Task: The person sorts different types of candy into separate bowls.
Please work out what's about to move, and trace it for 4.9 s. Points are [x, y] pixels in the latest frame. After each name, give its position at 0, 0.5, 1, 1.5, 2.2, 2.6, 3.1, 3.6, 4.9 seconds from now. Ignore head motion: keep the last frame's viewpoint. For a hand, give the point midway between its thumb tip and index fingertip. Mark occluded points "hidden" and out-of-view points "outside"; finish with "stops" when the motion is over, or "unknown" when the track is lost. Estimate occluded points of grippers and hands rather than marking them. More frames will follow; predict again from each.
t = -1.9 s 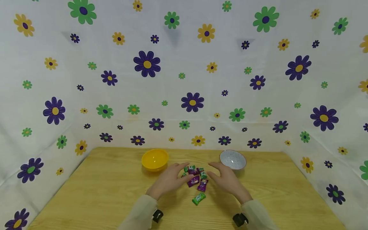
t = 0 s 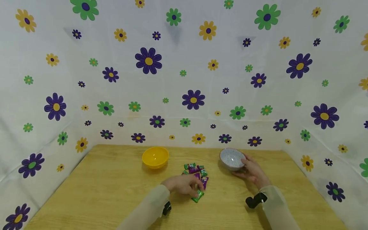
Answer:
green wrapped candy: [198, 196] [197, 196] [198, 192] [205, 179] [222, 161] [224, 160] [230, 165] stops
left hand: [194, 189] [192, 189] [193, 184] [199, 173] [213, 156] [216, 155] [214, 158] [201, 156] [180, 169]

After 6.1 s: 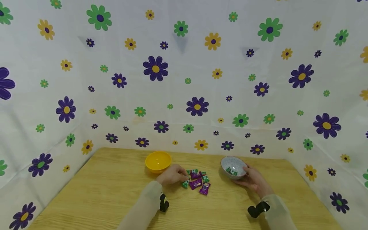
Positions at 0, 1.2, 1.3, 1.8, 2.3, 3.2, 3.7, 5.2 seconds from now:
green wrapped candy: [186, 182] [209, 171] [211, 171] [223, 172] [228, 171] [232, 169] stops
left hand: [182, 174] [203, 164] [205, 164] [215, 163] [219, 162] [210, 160] [202, 159] [187, 166]

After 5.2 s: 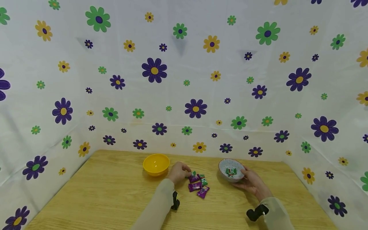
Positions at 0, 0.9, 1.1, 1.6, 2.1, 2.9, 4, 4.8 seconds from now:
green wrapped candy: [192, 174] [192, 173] [192, 173] [195, 170] [201, 165] [222, 166] [230, 172] [230, 172]
left hand: [186, 169] [185, 169] [185, 169] [188, 168] [194, 163] [212, 164] [211, 163] [198, 164]

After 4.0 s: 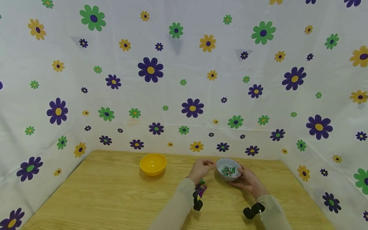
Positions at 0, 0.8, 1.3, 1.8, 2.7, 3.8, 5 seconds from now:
green wrapped candy: [202, 181] [202, 181] [202, 181] [202, 180] [202, 182] [200, 172] [220, 171]
left hand: [208, 162] [195, 163] [192, 167] [193, 169] [194, 173] [192, 165] [209, 164]

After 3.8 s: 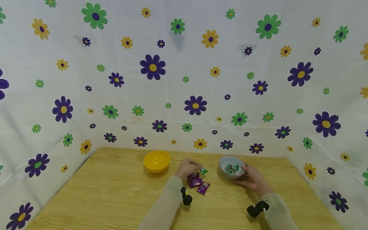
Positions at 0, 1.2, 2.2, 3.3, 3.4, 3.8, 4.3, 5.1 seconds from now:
green wrapped candy: [203, 170] [223, 168] [231, 169] hidden hidden hidden hidden hidden
left hand: [195, 163] [212, 162] [212, 160] [195, 157] [193, 157] [186, 156] [177, 154] [150, 152]

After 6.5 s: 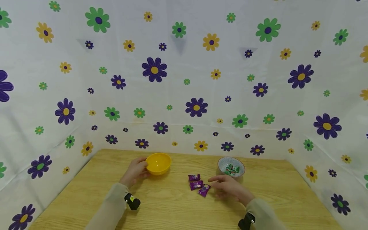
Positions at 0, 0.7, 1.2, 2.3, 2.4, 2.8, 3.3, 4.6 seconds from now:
purple wrapped candy: [204, 190] [203, 192] [202, 192] [190, 172] [187, 171] [174, 165] [167, 164] [160, 170]
right hand: [203, 178] [197, 184] [197, 182] [187, 166] [184, 165] [173, 159] [166, 158] [184, 159]

